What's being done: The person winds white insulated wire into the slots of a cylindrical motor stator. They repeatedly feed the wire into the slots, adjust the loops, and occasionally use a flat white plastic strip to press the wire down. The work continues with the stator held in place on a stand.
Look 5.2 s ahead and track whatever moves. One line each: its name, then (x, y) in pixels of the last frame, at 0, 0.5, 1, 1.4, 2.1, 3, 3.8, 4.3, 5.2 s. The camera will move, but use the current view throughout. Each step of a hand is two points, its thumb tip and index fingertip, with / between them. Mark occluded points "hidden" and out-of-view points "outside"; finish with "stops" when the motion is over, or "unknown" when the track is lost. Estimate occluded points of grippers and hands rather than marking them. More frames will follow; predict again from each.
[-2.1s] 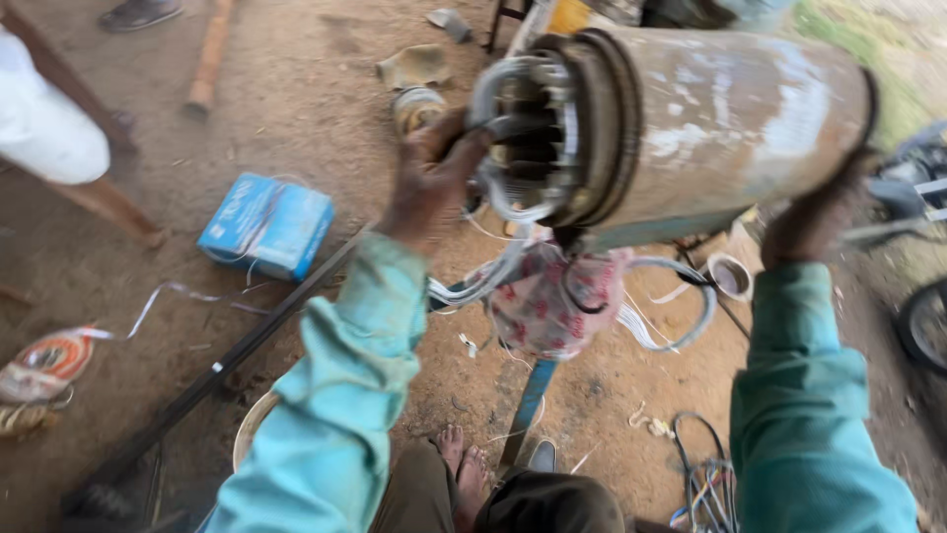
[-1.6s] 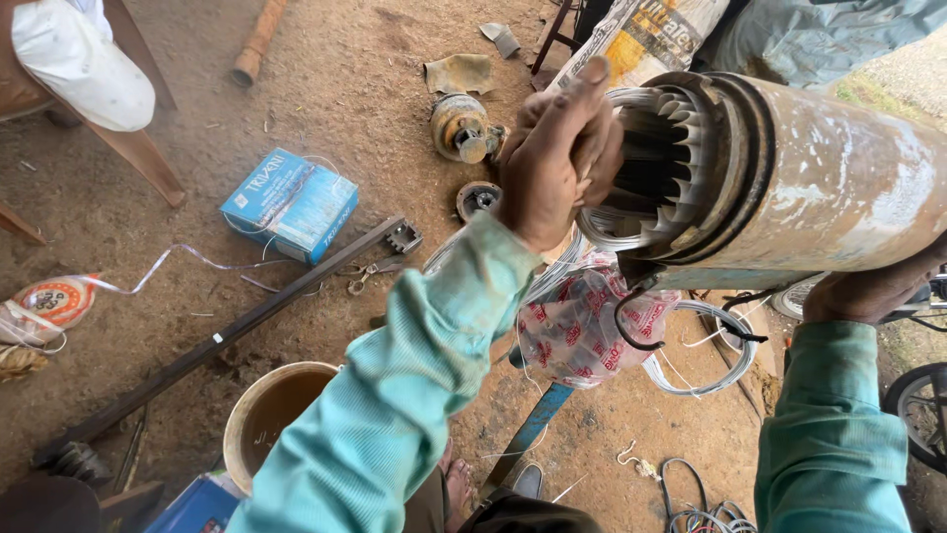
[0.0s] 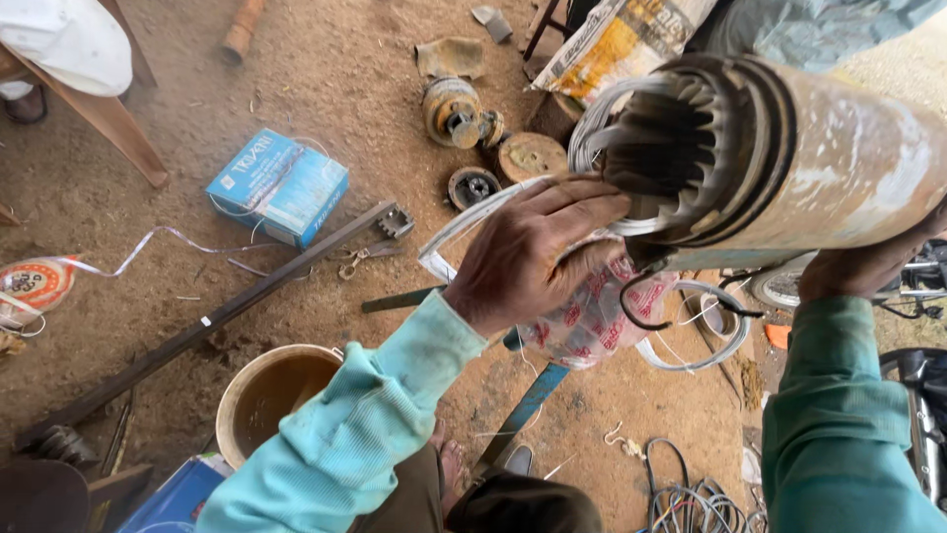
rusty cylindrical motor stator: (792, 155) (769, 154) (776, 146) (787, 144) (769, 151) (744, 150) (779, 159) (781, 155) (772, 161)
white wire coil with loose end: (592, 148) (592, 152) (594, 166) (597, 158) (589, 140) (589, 105) (859, 341) (788, 358) (738, 324)
left hand: (616, 243)/(617, 212) (606, 230)/(611, 201) (599, 141)/(594, 126) (587, 146)/(587, 140) (567, 154)/(565, 136) (544, 150)/(542, 118) (762, 305)/(787, 225) (679, 242)/(721, 175) (671, 306)/(680, 285)
right hand: outside/(937, 140) (912, 205)/(885, 159) (944, 208)/(906, 141) outside/(938, 150) outside/(937, 152) (943, 207)/(857, 225) (728, 400)/(782, 351) (625, 412)/(702, 347) (666, 393)/(707, 350)

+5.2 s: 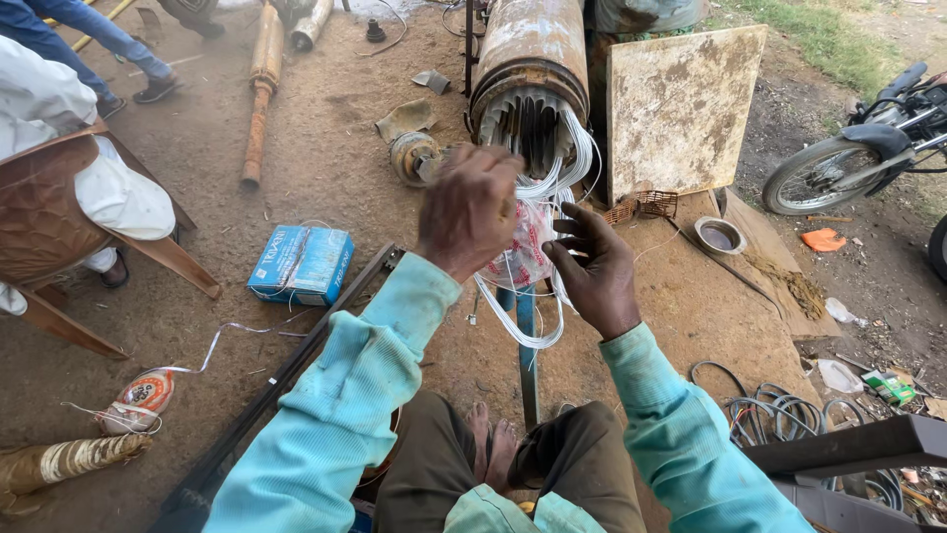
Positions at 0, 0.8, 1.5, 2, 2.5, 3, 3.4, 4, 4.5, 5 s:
white wire coil with loose end: (555, 175) (559, 167) (558, 173) (556, 168) (534, 163) (540, 162) (541, 161) (549, 169) stops
left hand: (505, 180)/(508, 166) (521, 198)/(508, 177) (519, 202)/(518, 179) (534, 160)/(523, 146) (507, 197)/(503, 187) (528, 194)/(488, 199) (531, 184)/(496, 196) (539, 189)/(511, 187) (544, 198)/(514, 191) (538, 193)/(515, 187)
right hand: (545, 247)/(562, 207) (534, 194)/(517, 191) (534, 201)/(519, 201) (529, 193)/(517, 197) (535, 205)/(535, 182) (547, 197)/(545, 172) (546, 197)/(541, 170) (572, 187)/(596, 173) (556, 166)/(573, 150) (563, 164)/(573, 151)

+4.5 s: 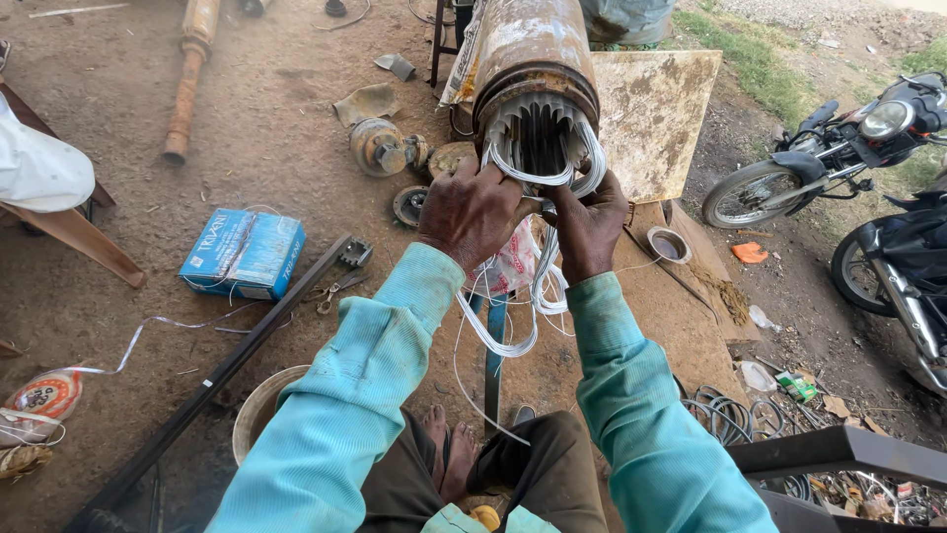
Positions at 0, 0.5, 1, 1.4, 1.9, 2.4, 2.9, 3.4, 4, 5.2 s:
white wire coil with loose end: (547, 178) (550, 177) (554, 180) (551, 180) (550, 177) (548, 178) (552, 193) (549, 188) (562, 182) (560, 193)
left hand: (538, 208)/(505, 197) (532, 202)/(507, 194) (511, 194)/(507, 191) (504, 190)/(506, 195) (499, 194)/(504, 194) (500, 193)/(505, 184) (521, 190)/(504, 193) (504, 179)/(502, 188) (508, 176)/(504, 192) (521, 210)/(523, 200)
right hand: (550, 175)/(566, 159) (558, 173)/(567, 161) (562, 172)/(565, 158) (558, 176)/(566, 160) (550, 184)/(565, 160) (568, 196)/(598, 171) (551, 199)/(546, 182) (541, 197)/(541, 187) (536, 179)/(553, 178) (564, 176)/(582, 150)

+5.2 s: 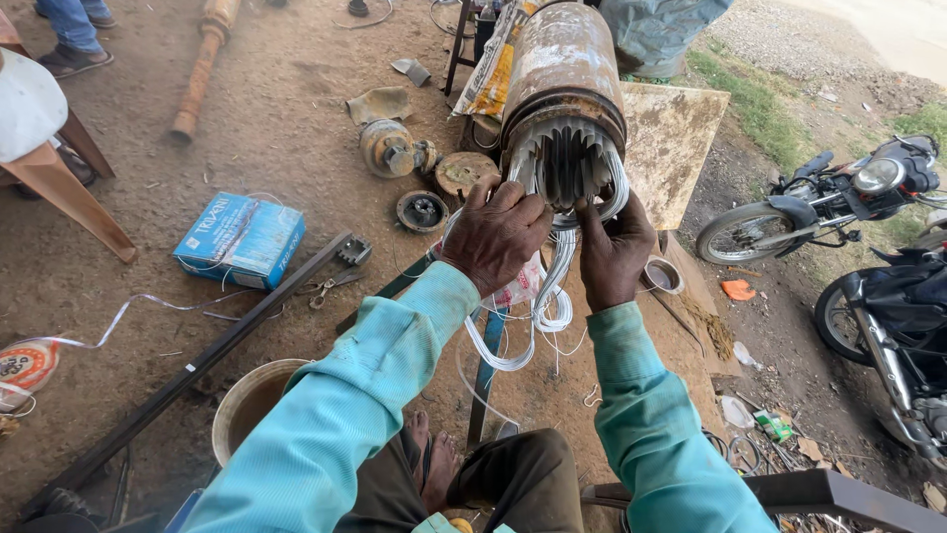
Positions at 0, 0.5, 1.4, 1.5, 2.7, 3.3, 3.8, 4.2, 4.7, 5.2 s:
rusty cylindrical motor stator: (564, 95) (561, 91) (555, 93) (555, 94) (575, 98) (571, 97) (572, 99) (560, 98) (540, 93) (551, 87)
white wire coil with loose end: (574, 215) (564, 213) (547, 212) (545, 211) (519, 184) (505, 159) (507, 171) (519, 190) (545, 209) (544, 209)
left hand: (535, 227)/(538, 217) (516, 206)/(518, 217) (500, 194)/(487, 189) (495, 194)/(489, 189) (470, 125)/(469, 183) (440, 104)/(463, 175) (442, 104)/(455, 170) (426, 137)/(450, 184) (502, 191)/(492, 162) (531, 125)/(513, 69)
right hand: (580, 198)/(599, 175) (565, 199)/(584, 179) (549, 198)/(578, 177) (549, 199)/(578, 177) (690, 61)/(655, 33) (709, 64)/(669, 30) (703, 56)/(659, 25) (668, 42)/(638, 48) (576, 188)/(618, 128) (575, 196)/(603, 166)

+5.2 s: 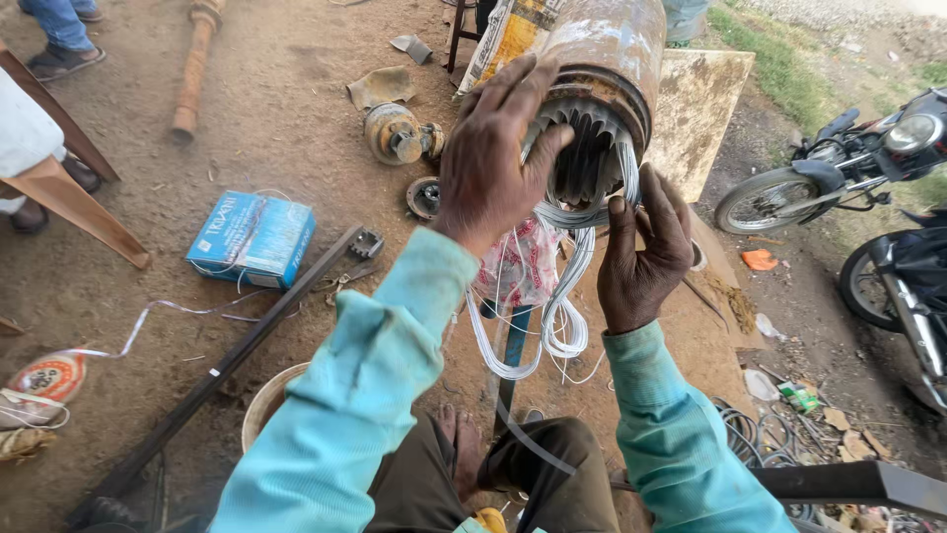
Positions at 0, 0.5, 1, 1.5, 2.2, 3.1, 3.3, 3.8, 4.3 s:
rusty cylindrical motor stator: (595, 81) (603, 83) (599, 87) (594, 103) (605, 115) stops
left hand: (569, 123)/(548, 60) (577, 23)/(596, 15) (595, 52)/(616, 19) (531, 160)/(508, 112) (517, 262)/(515, 255) (454, 278)/(444, 290) (426, 273)/(422, 283) (442, 403)/(449, 388) (412, 400)/(429, 388)
right hand: (618, 198)/(648, 163) (714, 96)/(683, 60) (693, 96)/(656, 70) (596, 196)/(659, 134) (618, 265)/(671, 232) (532, 245)/(506, 243) (546, 300)/(547, 275) (564, 311)/(548, 295) (584, 314)/(567, 292)

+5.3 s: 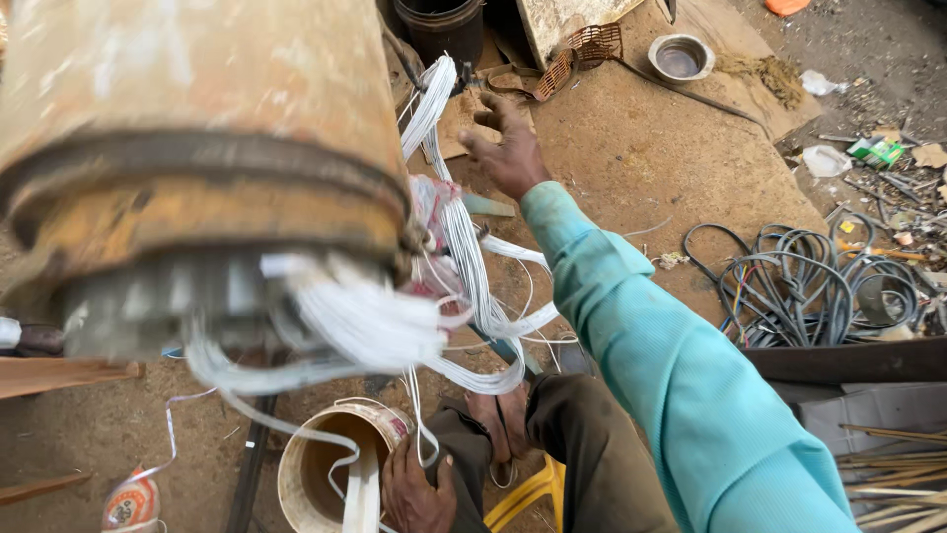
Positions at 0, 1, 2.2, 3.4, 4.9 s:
long white wire coil: (473, 318) (473, 318) (473, 318) (473, 318) (463, 356)
tied white wire coil: (429, 107) (464, 102) (478, 134) hidden hidden
left hand: (445, 460)/(413, 435) (440, 466)/(417, 440) (443, 448)/(421, 431) (346, 340)/(336, 312) (282, 294)/(330, 304)
right hand: (457, 136)/(480, 95) (481, 43)/(501, 32) (496, 255)/(495, 224) (494, 362)/(474, 318) (533, 311)/(543, 307)

